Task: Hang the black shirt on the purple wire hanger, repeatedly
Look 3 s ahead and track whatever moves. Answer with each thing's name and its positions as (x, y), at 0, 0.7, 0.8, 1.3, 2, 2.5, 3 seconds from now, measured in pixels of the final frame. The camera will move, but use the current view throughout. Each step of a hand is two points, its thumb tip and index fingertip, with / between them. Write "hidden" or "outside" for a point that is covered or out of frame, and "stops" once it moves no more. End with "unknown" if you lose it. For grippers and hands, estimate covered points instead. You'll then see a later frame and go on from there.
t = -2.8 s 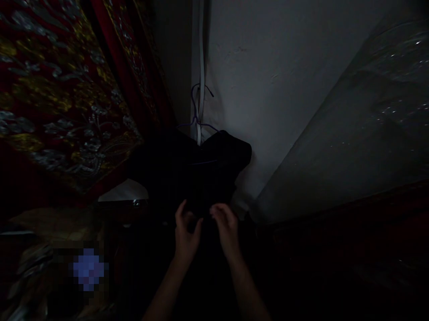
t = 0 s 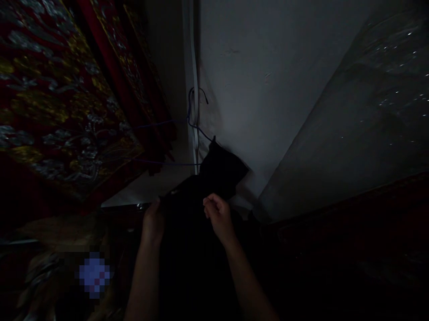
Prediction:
black shirt: (194, 227) (201, 255) (201, 255) (206, 245) (187, 234) stops
left hand: (162, 196)/(163, 197) (201, 205)/(202, 205) (202, 205)/(203, 205) (187, 226)/(185, 228) (141, 183)/(147, 183) (139, 178)/(146, 172) (130, 195)/(127, 208)
right hand: (204, 198)/(205, 207) (202, 209)/(204, 199) (205, 208)/(203, 204) (229, 174)/(228, 179) (217, 165)/(219, 172) (216, 163)/(220, 171) (214, 162)/(216, 168)

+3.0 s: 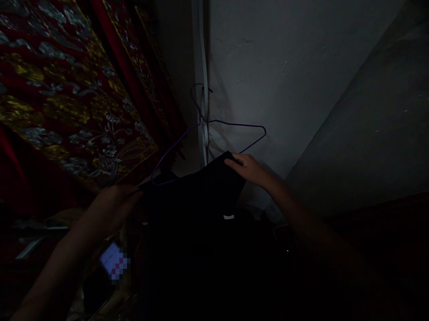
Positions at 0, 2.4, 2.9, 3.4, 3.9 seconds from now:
black shirt: (198, 232) (205, 206) (209, 203) (169, 244) (210, 199)
purple wire hanger: (203, 131) (197, 126) (160, 124) (165, 168) (233, 113)
left hand: (144, 192)/(141, 203) (163, 138)/(164, 143) (164, 133)/(167, 133) (193, 162)/(203, 163) (146, 186)/(169, 184)

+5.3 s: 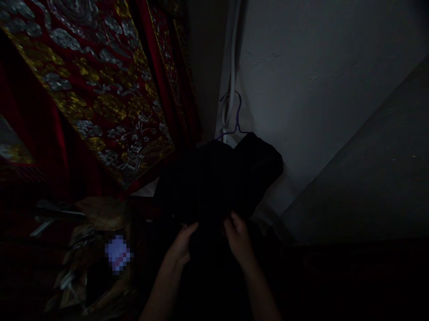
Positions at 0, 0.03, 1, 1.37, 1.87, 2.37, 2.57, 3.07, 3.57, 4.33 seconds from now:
black shirt: (211, 210) (211, 210) (219, 210) (220, 212) (209, 212) (210, 237) (215, 262) (222, 250) (210, 241) (217, 237)
right hand: (222, 216)/(223, 222) (223, 216)/(224, 224) (235, 156)/(234, 167) (235, 161)/(233, 173) (224, 195)/(224, 205) (230, 209)/(230, 224) (214, 220)/(218, 205) (236, 187)/(231, 191) (249, 172)/(251, 180) (270, 182)/(264, 179)

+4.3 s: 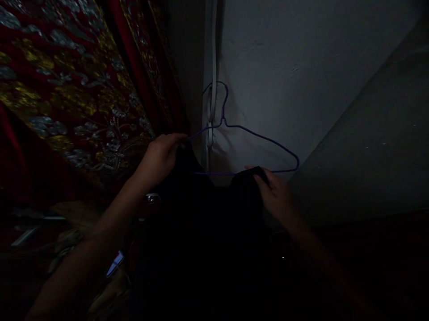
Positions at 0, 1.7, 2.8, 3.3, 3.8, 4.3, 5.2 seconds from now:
black shirt: (204, 232) (198, 248) (208, 208) (204, 207) (206, 210) (202, 206) (201, 208)
purple wire hanger: (223, 135) (188, 171) (206, 126) stops
left hand: (179, 146)/(189, 137) (185, 152)/(201, 155) (203, 201)/(209, 190) (208, 215)/(196, 198) (207, 219)/(209, 212) (213, 217)/(216, 217) (206, 150)/(210, 146)

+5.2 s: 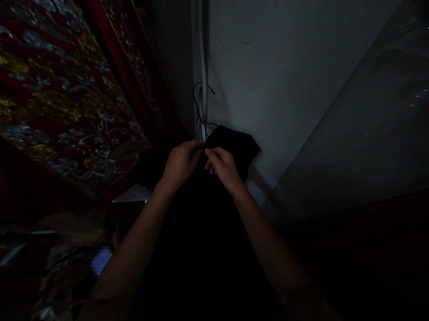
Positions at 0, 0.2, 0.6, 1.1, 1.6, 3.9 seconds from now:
black shirt: (198, 210) (198, 211) (196, 214) (197, 232) (206, 256) (203, 209)
left hand: (200, 151)/(204, 147) (203, 151)/(204, 153) (177, 136)/(179, 142) (156, 191)/(159, 191) (204, 198)/(208, 188) (167, 141)/(171, 137)
right hand: (205, 147)/(206, 157) (206, 144)/(206, 156) (201, 161)/(205, 171) (208, 201)/(210, 212) (208, 202)/(202, 203) (273, 138)/(253, 148)

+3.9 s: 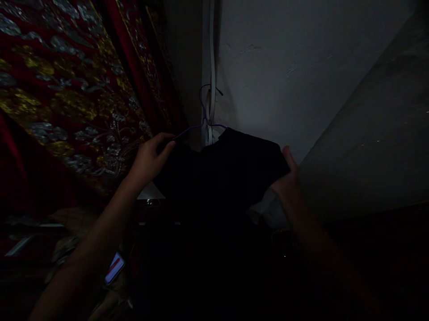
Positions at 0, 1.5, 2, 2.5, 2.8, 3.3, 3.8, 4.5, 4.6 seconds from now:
black shirt: (208, 210) (207, 199) (209, 212) (200, 212) (207, 213) (208, 214) (207, 213) (204, 211) (197, 209)
purple wire hanger: (204, 128) (236, 119) (218, 131) stops
left hand: (175, 141)/(178, 137) (147, 166)/(165, 167) (183, 200)/(178, 196) (175, 210)/(171, 206) (203, 222)/(203, 214) (209, 221)/(211, 220) (215, 212)/(216, 215) (178, 138)/(178, 139) (145, 142)/(146, 147)
right hand: (280, 141)/(259, 150) (254, 160)/(274, 136) (253, 183)/(263, 168) (212, 210)/(217, 223) (211, 212)/(216, 228) (212, 218)/(211, 227) (219, 145)/(216, 154) (213, 172)/(216, 180) (211, 182)/(214, 190)

